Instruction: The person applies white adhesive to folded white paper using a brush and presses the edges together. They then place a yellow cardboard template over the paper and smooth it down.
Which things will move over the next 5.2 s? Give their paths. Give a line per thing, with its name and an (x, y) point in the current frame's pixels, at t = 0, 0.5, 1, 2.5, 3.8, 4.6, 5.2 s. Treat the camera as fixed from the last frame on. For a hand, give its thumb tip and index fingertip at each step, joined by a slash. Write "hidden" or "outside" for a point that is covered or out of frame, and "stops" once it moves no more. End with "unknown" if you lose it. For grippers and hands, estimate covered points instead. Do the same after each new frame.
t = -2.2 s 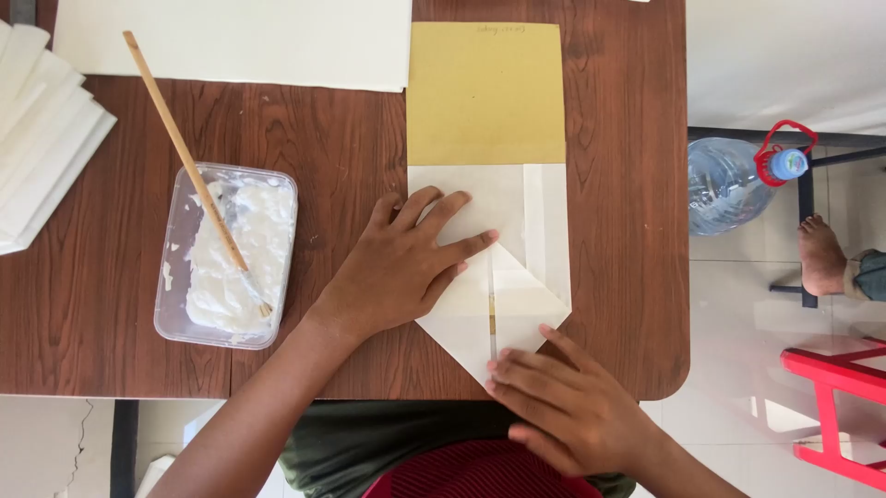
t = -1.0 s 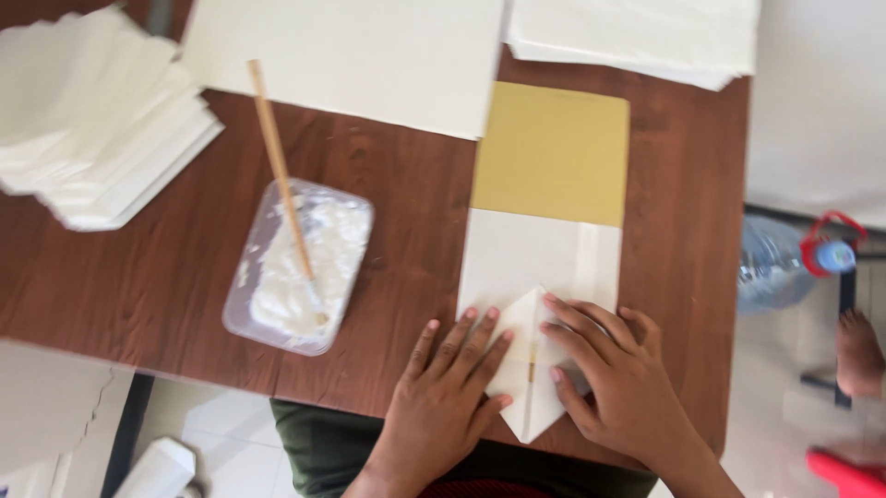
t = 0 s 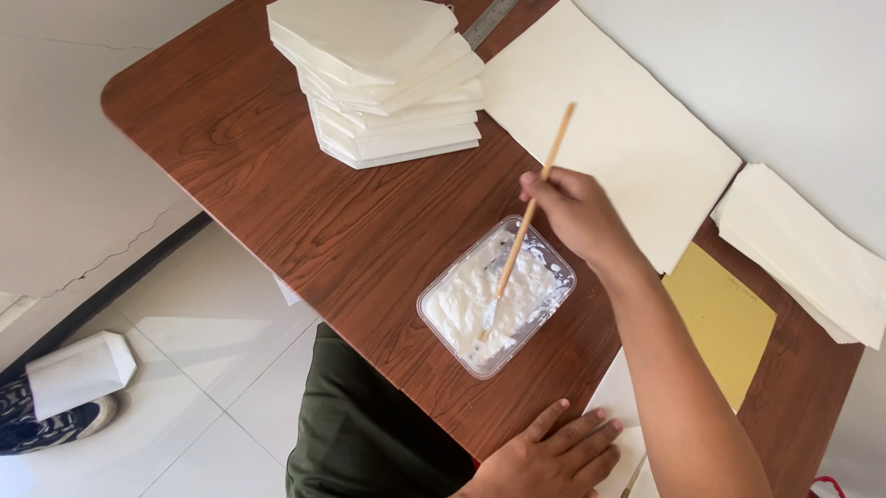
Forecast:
wooden glue brush: (529, 216) (671, 213) (670, 257) outside outside outside outside
left hand: (594, 493)/(613, 447) (601, 477)/(612, 445) (594, 494)/(614, 446) (603, 495)/(628, 463) (618, 491)/(636, 463) stops
right hand: (527, 176)/(523, 204) (640, 204)/(628, 223) (632, 248)/(644, 265) outside outside outside outside

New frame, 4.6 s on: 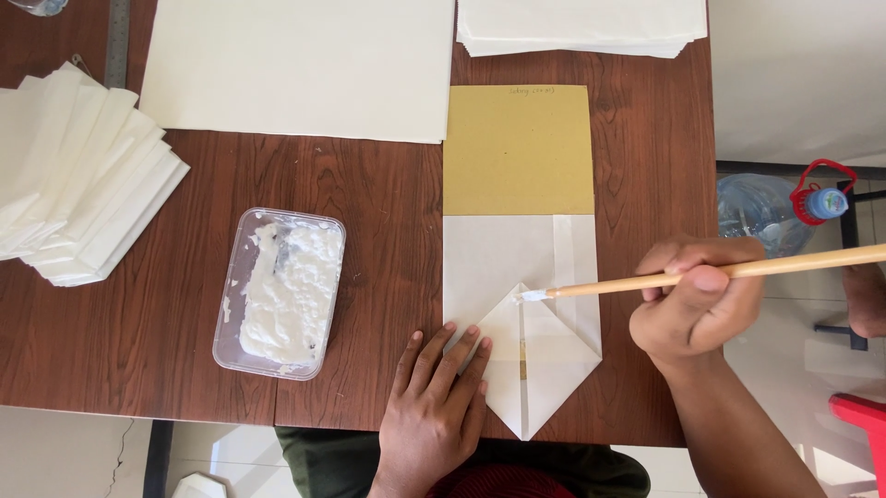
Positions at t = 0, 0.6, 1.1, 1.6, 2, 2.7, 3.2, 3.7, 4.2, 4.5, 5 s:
wooden glue brush: (713, 273) (720, 269) (719, 257) (723, 244) (711, 210) (729, 215) (719, 221) (719, 233) (672, 238) (730, 221) (720, 208)
right hand: (710, 274)/(683, 268) (710, 271)/(683, 269) (704, 260)/(674, 260) (754, 234)/(710, 239) (697, 211)/(664, 225) (727, 212)/(687, 227) (712, 219)/(677, 232) (704, 237)/(666, 246) (650, 247)/(622, 251) (738, 216)/(696, 233) (710, 213)/(674, 227)

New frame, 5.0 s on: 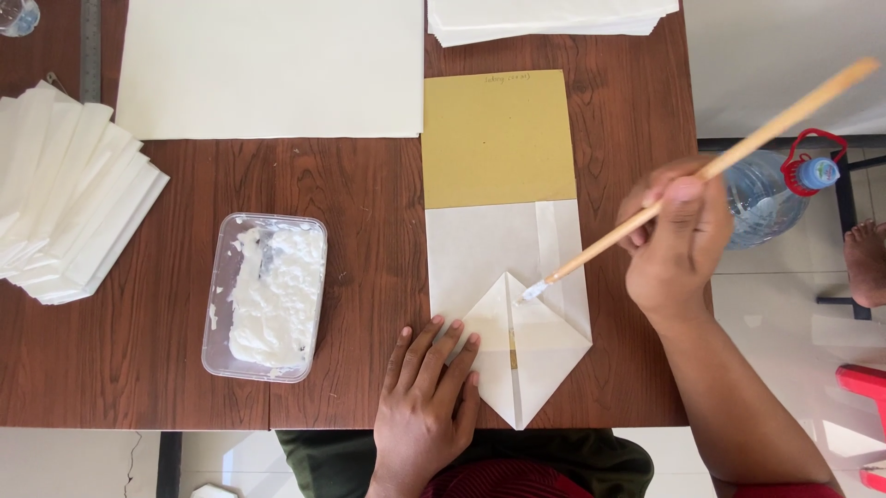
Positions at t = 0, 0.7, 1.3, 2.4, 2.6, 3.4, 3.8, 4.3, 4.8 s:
wooden glue brush: (696, 180) (703, 189) (547, 230) (248, 242) stops
left hand: (473, 371)/(476, 338) (472, 371)/(475, 339) (452, 386)/(454, 361) (444, 356)/(447, 355) (466, 343)/(459, 317) (464, 337)/(475, 333) (472, 332)/(482, 331) (481, 335)/(487, 338) (467, 341)/(476, 342)
right hand: (683, 185)/(652, 203) (708, 177)/(673, 197) (554, 204)/(557, 211) (346, 223)/(388, 230) (510, 284)/(520, 281) (546, 331)/(542, 327) (562, 322)/(554, 317) (552, 337)/(552, 340) (563, 334)/(546, 341)

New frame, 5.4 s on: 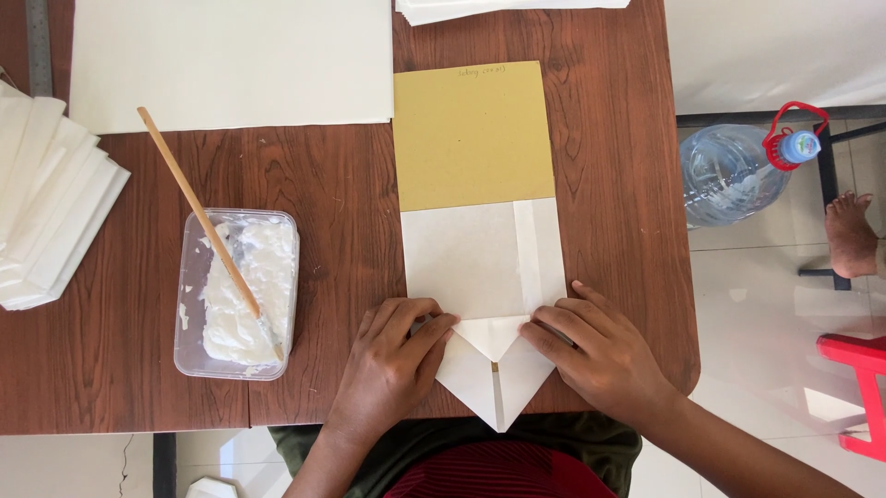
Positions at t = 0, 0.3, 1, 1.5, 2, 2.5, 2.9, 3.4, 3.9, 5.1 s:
left hand: (443, 328)/(450, 318) (444, 328)/(450, 321) (443, 329)/(449, 321) (431, 334)/(452, 330) (456, 352)/(475, 348) (458, 353)/(470, 352) (457, 367)/(482, 339) (477, 423)/(486, 335) (472, 419)/(468, 330) (471, 416)/(473, 346)
right hand: (546, 328)/(529, 329) (544, 329)/(526, 327) (546, 329)/(525, 334) (531, 346)/(518, 347) (531, 342)/(512, 349) (525, 343)/(498, 350) (516, 349)/(496, 355) (532, 341)/(522, 336) (505, 418)/(480, 337) (502, 415)/(491, 354)

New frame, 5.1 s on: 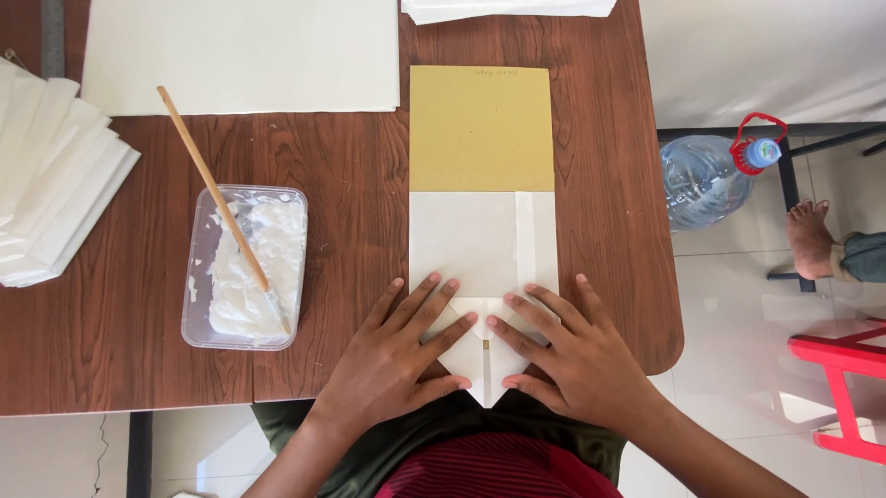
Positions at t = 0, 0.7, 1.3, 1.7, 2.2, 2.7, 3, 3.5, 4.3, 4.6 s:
wooden glue brush: (226, 210) (226, 210) (226, 210) (226, 210) (226, 210) (226, 210) (226, 210) (226, 210) (224, 222) (155, 126)
folded white paper bag with yellow cardboard insert: (483, 234) (477, 253) (489, 270) (496, 277) (503, 268) (506, 266) (515, 191) (495, 170) (486, 168) (486, 168)
left hand: (474, 381)/(475, 314) (458, 376)/(447, 314) (443, 376)/(427, 317) (446, 371)/(436, 325) (446, 362)/(432, 309) (403, 347)/(415, 299) (403, 347)/(414, 302) (419, 345)/(403, 285) (397, 339)/(391, 316) (393, 339)/(389, 316)
right hand: (502, 381)/(491, 323) (491, 417)/(475, 371) (547, 388)/(544, 351) (576, 388)/(549, 416) (547, 381)/(518, 389) (536, 382)/(513, 373) (545, 329)/(520, 322) (530, 264)/(522, 316) (146, 198)/(180, 220) (66, 160)/(119, 158)

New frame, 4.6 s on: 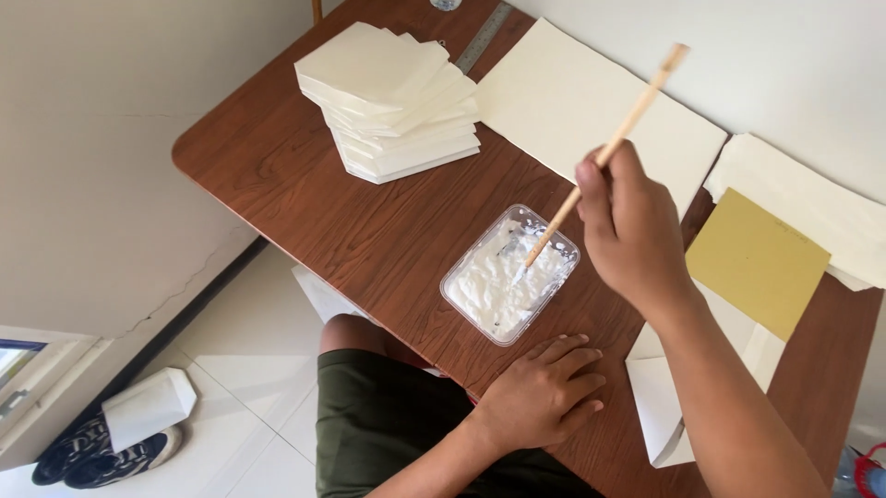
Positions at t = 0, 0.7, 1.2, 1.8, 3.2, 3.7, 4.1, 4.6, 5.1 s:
wooden glue brush: (595, 169) (614, 216) (686, 218) outside outside outside outside outside outside
left hand: (599, 403)/(600, 383) (599, 400)/(599, 382) (605, 394)/(595, 392) (629, 408)/(635, 401) (669, 402)/(689, 393) (668, 400)/(689, 392) (671, 397)/(689, 394) (669, 398)/(692, 394) (661, 394)/(689, 393)
right hand: (586, 167)/(586, 178) (589, 229)/(596, 231) (667, 210)/(672, 228) outside outside outside outside outside outside

